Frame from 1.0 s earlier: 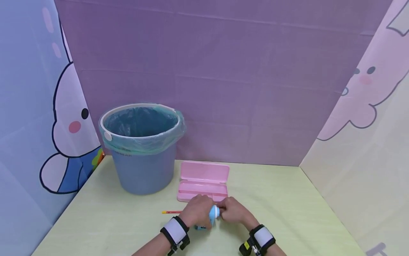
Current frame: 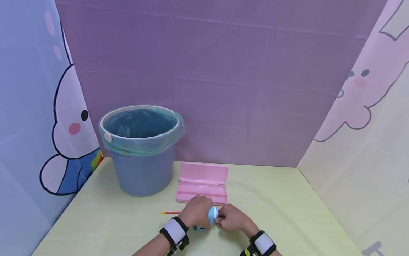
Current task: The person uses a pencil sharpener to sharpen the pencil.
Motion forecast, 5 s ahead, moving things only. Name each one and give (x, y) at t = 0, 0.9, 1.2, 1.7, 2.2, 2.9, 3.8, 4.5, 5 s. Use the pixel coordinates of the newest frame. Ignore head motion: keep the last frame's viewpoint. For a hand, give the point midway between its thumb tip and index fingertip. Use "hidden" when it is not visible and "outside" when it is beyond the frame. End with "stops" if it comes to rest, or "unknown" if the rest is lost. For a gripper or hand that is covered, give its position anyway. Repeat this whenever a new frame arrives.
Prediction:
right hand: (215, 218) (217, 224) (218, 225) (219, 225) (220, 222) (221, 211) (221, 201) (218, 198) (216, 199)

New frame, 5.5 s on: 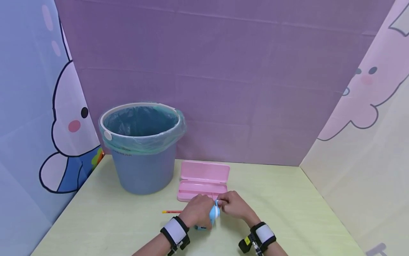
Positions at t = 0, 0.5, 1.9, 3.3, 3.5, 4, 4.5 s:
right hand: (216, 201) (217, 206) (218, 223) (223, 209) (223, 205) (220, 199) (217, 197)

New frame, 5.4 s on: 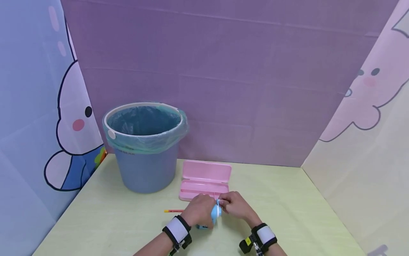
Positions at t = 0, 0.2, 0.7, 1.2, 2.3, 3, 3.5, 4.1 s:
blue hand-crank pencil sharpener: (213, 215) (214, 215) (214, 215) (213, 215) (213, 215) (207, 214) stops
left hand: (210, 215) (210, 215) (211, 215) (210, 215) (215, 214) (199, 193) (186, 204) (186, 207)
right hand: (217, 199) (217, 200) (216, 205) (217, 215) (219, 215) (215, 196) (199, 200) (197, 206)

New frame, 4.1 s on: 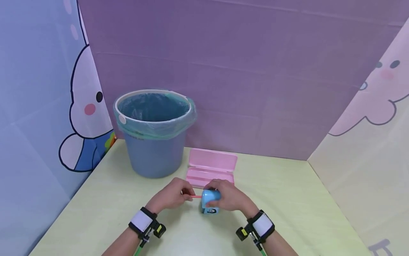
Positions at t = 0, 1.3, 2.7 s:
red pencil with yellow end: (192, 196) (189, 197) (192, 170)
left hand: (192, 194) (185, 194) (189, 174)

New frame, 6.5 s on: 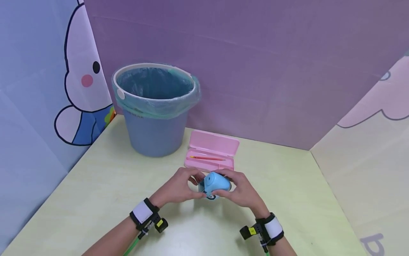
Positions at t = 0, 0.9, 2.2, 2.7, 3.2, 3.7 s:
clear plastic shavings drawer: (202, 188) (202, 189) (198, 185) (194, 182) (184, 160) (162, 112)
left hand: (205, 185) (204, 185) (198, 182) (191, 177) (178, 158) (156, 113)

